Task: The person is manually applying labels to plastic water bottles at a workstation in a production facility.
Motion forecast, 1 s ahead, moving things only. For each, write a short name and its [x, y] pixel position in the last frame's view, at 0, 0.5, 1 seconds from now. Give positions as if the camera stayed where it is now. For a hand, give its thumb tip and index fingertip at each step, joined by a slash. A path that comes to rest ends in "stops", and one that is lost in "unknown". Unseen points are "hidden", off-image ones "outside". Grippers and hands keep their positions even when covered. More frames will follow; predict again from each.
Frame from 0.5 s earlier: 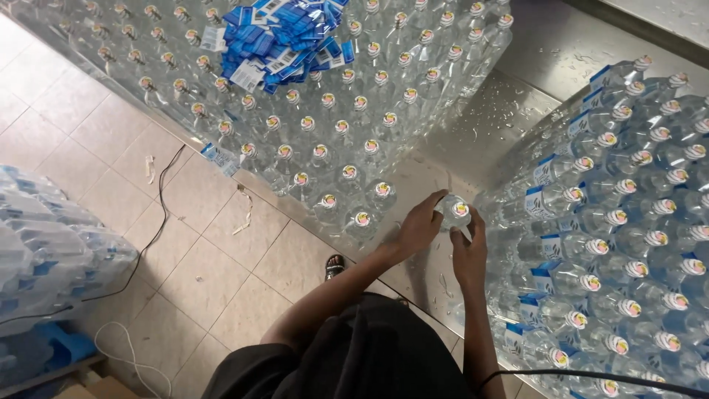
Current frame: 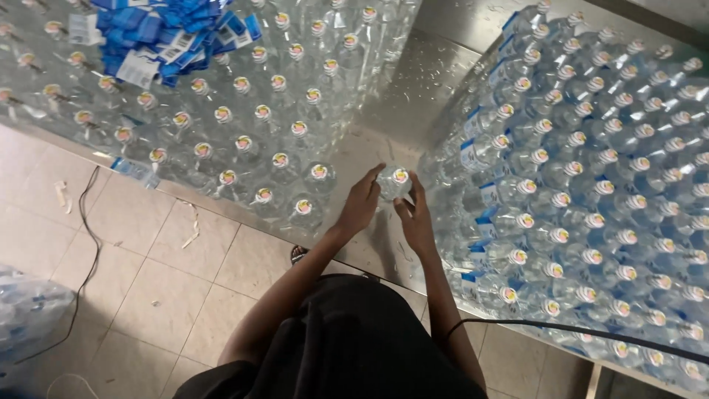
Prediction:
left hand: [376, 181]/[383, 163] [366, 178]/[374, 162] [368, 185]/[372, 183]
right hand: [396, 198]/[413, 174] [385, 207]/[410, 178] [369, 203]/[391, 181]

